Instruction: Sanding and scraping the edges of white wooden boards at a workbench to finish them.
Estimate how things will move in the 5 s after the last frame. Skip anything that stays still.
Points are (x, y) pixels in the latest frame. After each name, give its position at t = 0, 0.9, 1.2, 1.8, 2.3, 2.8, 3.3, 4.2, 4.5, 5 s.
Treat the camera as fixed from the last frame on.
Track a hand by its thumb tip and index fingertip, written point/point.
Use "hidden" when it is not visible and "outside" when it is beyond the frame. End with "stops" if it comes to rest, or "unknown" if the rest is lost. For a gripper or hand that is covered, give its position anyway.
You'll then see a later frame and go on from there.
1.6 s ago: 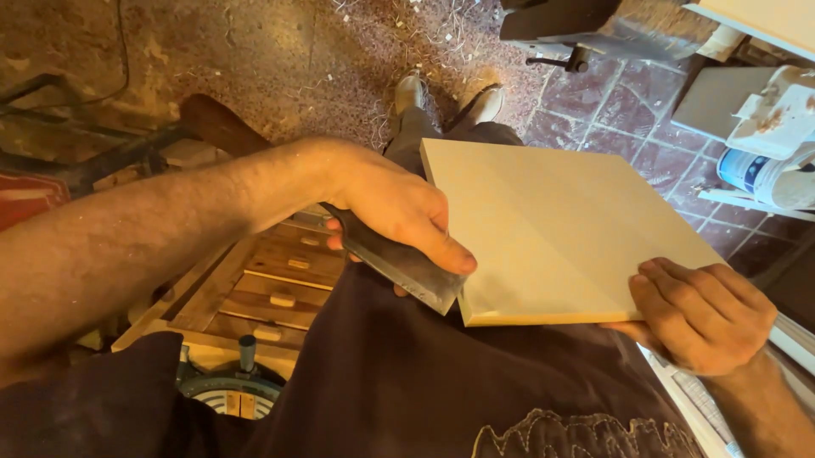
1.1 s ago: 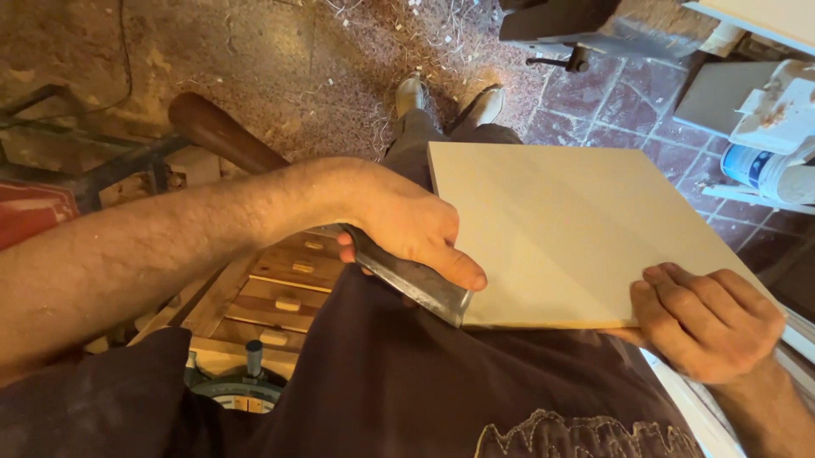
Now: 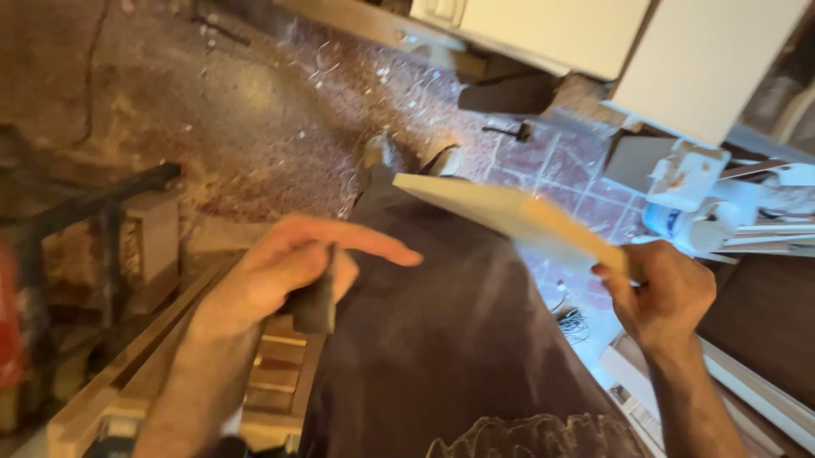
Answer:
wide chisel with wooden handle: (313, 303) (360, 265) (411, 238) (478, 228) (487, 214) (537, 249) (490, 274) (395, 224) (409, 226) (440, 222)
white wooden board: (522, 223) outside outside stops
white wooden board: (700, 64) (700, 64) (700, 64) (713, 48) outside (803, 274) (733, 234) (627, 201) (611, 204) (625, 209)
left hand: (335, 250)/(407, 254) (347, 194)/(399, 227) (406, 166)/(442, 205) (478, 172)/(497, 204) (492, 128)/(522, 160) (622, 244)/(598, 239) (571, 278)/(575, 281) (429, 191)/(422, 203) (437, 220)/(431, 224) (465, 224)/(436, 233)
right hand: (598, 267)/(625, 263) outside (763, 42)/(772, 59) (750, 75)/(745, 86) outside (688, 161)/(781, 169) outside (735, 128)/(750, 175) (707, 122)/(737, 172) (707, 138)/(747, 177)

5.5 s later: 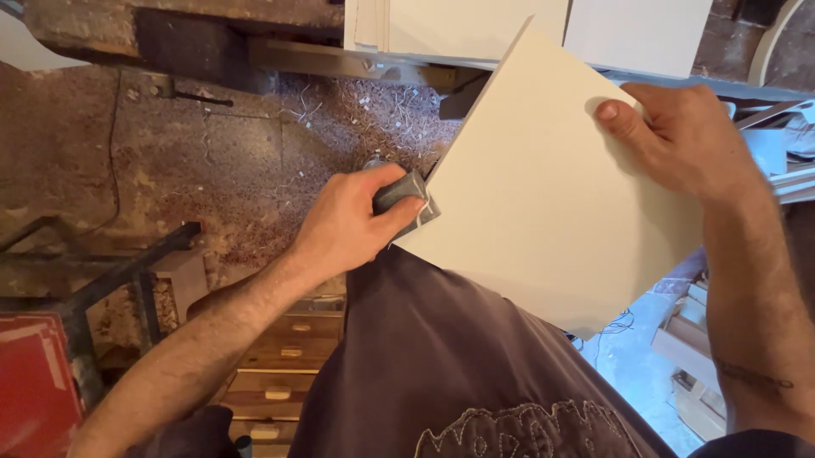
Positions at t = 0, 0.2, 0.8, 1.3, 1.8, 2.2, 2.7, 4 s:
wide chisel with wooden handle: (397, 201) (419, 170) outside (379, 259) (372, 263) (377, 268) (331, 240) (359, 197)
white wooden board: (548, 184) (548, 187) (577, 179) (482, 207) (465, 215) (468, 225) (468, 227) (531, 173)
left hand: (418, 202)/(398, 215) (441, 169)/(400, 182) outside (404, 204)/(414, 198) (397, 211)/(407, 209) (408, 228)/(413, 235) (369, 238)/(385, 231) (407, 187)/(372, 97)
right hand: (604, 106)/(659, 137) (600, 109)/(661, 140) (622, 121)/(680, 119) (518, 259)/(543, 242) (499, 269)/(530, 263) (495, 284)/(526, 269) (499, 287)/(528, 284) (593, 78)/(622, 111)

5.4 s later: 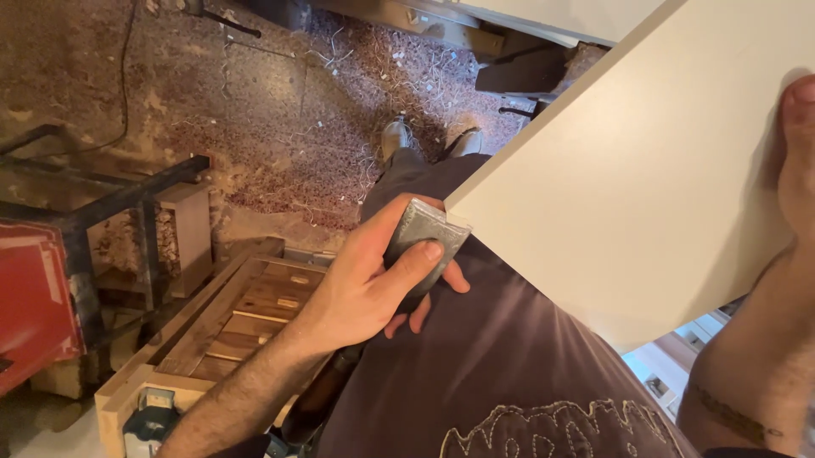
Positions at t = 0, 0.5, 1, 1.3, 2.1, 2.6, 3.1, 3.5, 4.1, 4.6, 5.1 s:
wide chisel with wooden handle: (410, 274) (410, 260) (416, 258) (421, 257) (460, 181) (322, 306) (387, 299) (393, 279) (402, 277) (401, 280) (346, 285)
white wooden board: (643, 178) (635, 181) (624, 185) (632, 188) (675, 246) (687, 229) (498, 223) (499, 222) (511, 219) (514, 232) (514, 247)
left hand: (439, 246)/(449, 228) (439, 245)/(444, 244) (438, 235)/(418, 254) (443, 229)/(401, 251) (560, 84)/(529, 114) (334, 254)/(359, 245) (409, 253)/(427, 240) (418, 234)/(429, 232) (432, 232)/(437, 236) (446, 253)/(442, 271) (431, 269)/(367, 306)

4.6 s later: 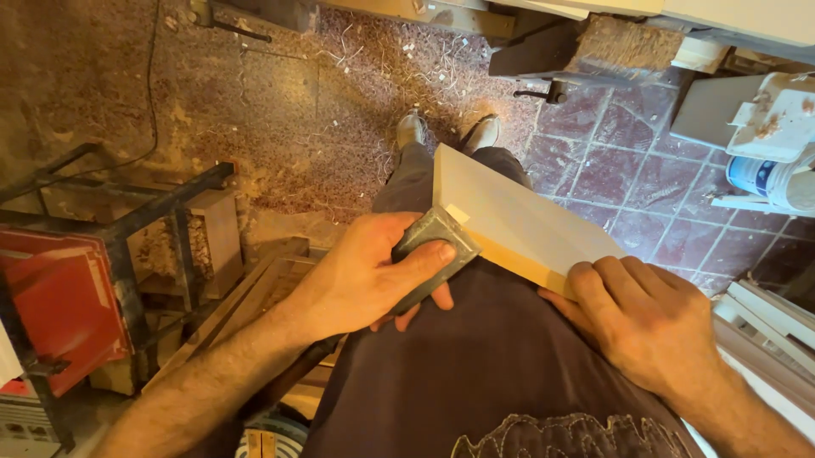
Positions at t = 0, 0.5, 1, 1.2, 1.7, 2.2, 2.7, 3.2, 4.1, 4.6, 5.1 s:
wide chisel with wooden handle: (407, 277) (354, 284) (362, 257) (364, 255) (358, 250) (341, 283) (305, 274) (315, 255) (505, 198) (574, 178) (528, 224)
white wooden board: (522, 223) (529, 239) (538, 246) (543, 244) (540, 231) (521, 222) (520, 185) outside outside stops
white wooden board: (745, 17) (745, 17) (745, 17) (745, 17) (745, 17) (745, 17) (745, 17) (745, 17) (745, 17) (745, 17) outside
left hand: (451, 248)/(450, 266) (438, 265)/(377, 303) (453, 291)/(375, 305) (460, 293)/(371, 288) (456, 274)/(371, 287) (395, 236)/(461, 247) (328, 222)/(401, 245) (316, 186)/(367, 223) (501, 112)/(528, 160) (574, 101)/(592, 150) (512, 159)/(524, 202)
right hand: (542, 286)/(592, 290) (581, 288)/(593, 280) (585, 292)/(592, 289) (584, 282)/(592, 289) (588, 262)/(595, 282) (560, 294)/(593, 263) (596, 248)/(627, 225) outside outside outside outside

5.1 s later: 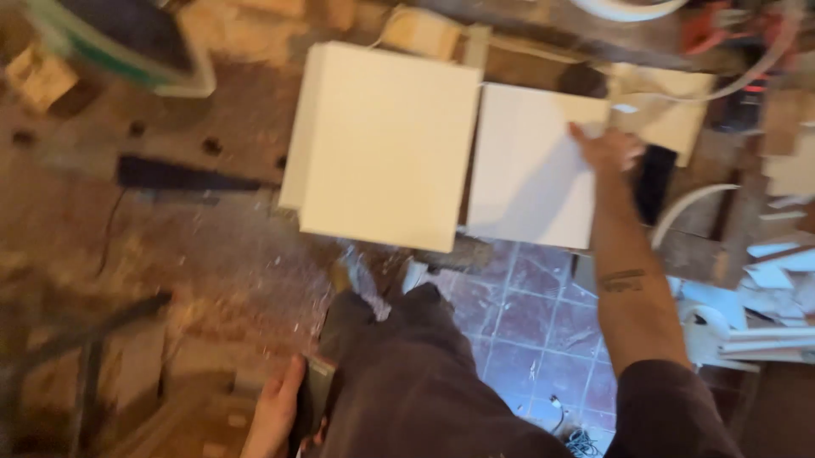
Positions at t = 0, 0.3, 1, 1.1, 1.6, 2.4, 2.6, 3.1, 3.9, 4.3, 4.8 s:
wide chisel with wooden handle: (312, 405) (305, 404) (207, 407) (207, 417) (198, 435) (321, 445) outside outside outside outside outside
white wooden board: (535, 165) (552, 152) (416, 400) (396, 413) outside outside outside outside outside (320, 449) (310, 431)
left hand: (301, 349)/(319, 381) (297, 362)/(309, 380) (236, 387)/(215, 402) (225, 401)/(232, 374) (219, 430)/(209, 433) (358, 431)/(331, 429) outside/(318, 444) outside outside outside outside
right hand: (570, 122)/(622, 127) (618, 98)/(623, 117) (485, 297)/(511, 305) (462, 313)/(488, 317) (396, 355)/(429, 396) outside/(446, 450) outside outside outside outside outside

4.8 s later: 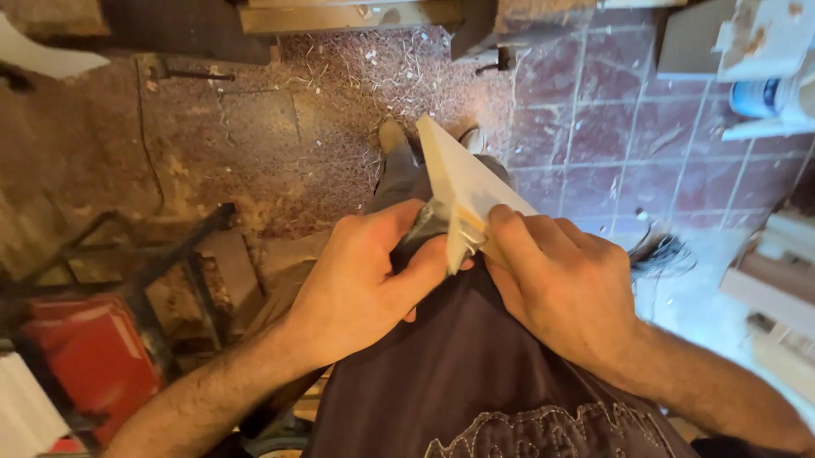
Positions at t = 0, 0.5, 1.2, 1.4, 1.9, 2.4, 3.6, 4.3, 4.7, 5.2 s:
wide chisel with wooden handle: (420, 232) (419, 218) (315, 154) (357, 150) (398, 155) (327, 255) (379, 260) (394, 159) (163, 18) (333, 243)
white wooden board: (469, 184) (472, 168) (451, 168) (447, 178) (526, 166) (608, 157) (612, 162) (593, 157) (593, 152) (465, 162)
left hand: (450, 241)/(448, 258) (450, 217)/(454, 228) (360, 147)/(358, 161) (397, 156)/(396, 140) (431, 176)/(432, 73) (349, 215)/(367, 198) (402, 231)/(397, 246) (425, 111)/(414, 148) unknown
right hand: (492, 246)/(504, 220) (496, 238)/(511, 211) (475, 233)/(489, 203) (455, 256)/(465, 218) (546, 79)/(553, 49) (705, 44)/(719, 88) (698, 54)/(728, 81) (630, 60)/(709, 20) (677, 93)/outside (521, 201)/(548, 194)

